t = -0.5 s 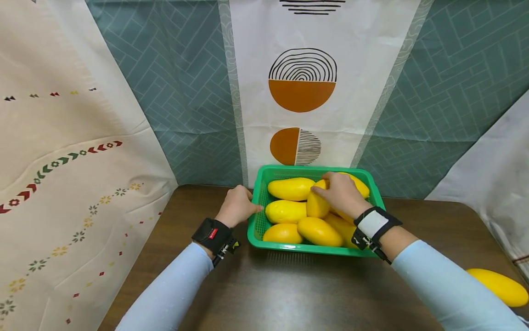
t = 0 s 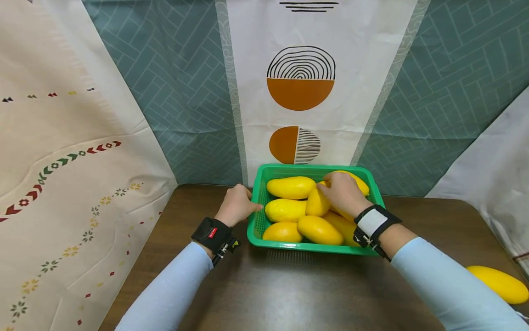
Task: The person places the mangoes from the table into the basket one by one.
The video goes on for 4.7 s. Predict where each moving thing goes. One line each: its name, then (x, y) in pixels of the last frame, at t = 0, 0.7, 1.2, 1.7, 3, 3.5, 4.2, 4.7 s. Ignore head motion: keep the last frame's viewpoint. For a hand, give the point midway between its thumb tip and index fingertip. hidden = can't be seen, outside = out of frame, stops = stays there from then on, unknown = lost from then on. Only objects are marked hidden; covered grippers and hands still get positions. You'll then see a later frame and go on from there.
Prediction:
yellow mango: hidden hidden (476, 314) (476, 314) hidden (456, 297) (429, 230) (336, 194)
right hand: (319, 182) (346, 181) (396, 208) (436, 262) unknown

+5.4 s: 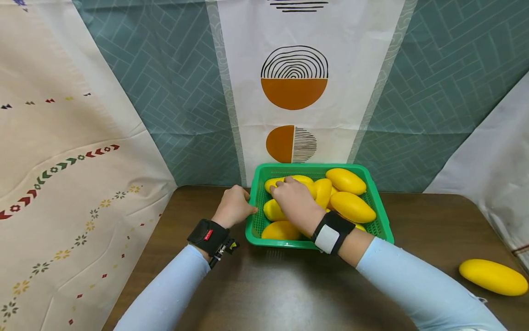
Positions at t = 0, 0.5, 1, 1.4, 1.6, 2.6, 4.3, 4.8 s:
yellow mango: (289, 200) (285, 205) (283, 209) stops
right hand: (273, 197) (266, 209) (272, 215) (279, 211) (297, 204) (386, 208) unknown

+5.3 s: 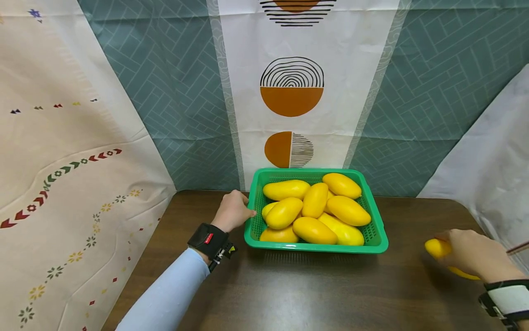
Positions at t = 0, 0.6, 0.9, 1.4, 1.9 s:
yellow mango: hidden (399, 201) (361, 184) (325, 171) (292, 180)

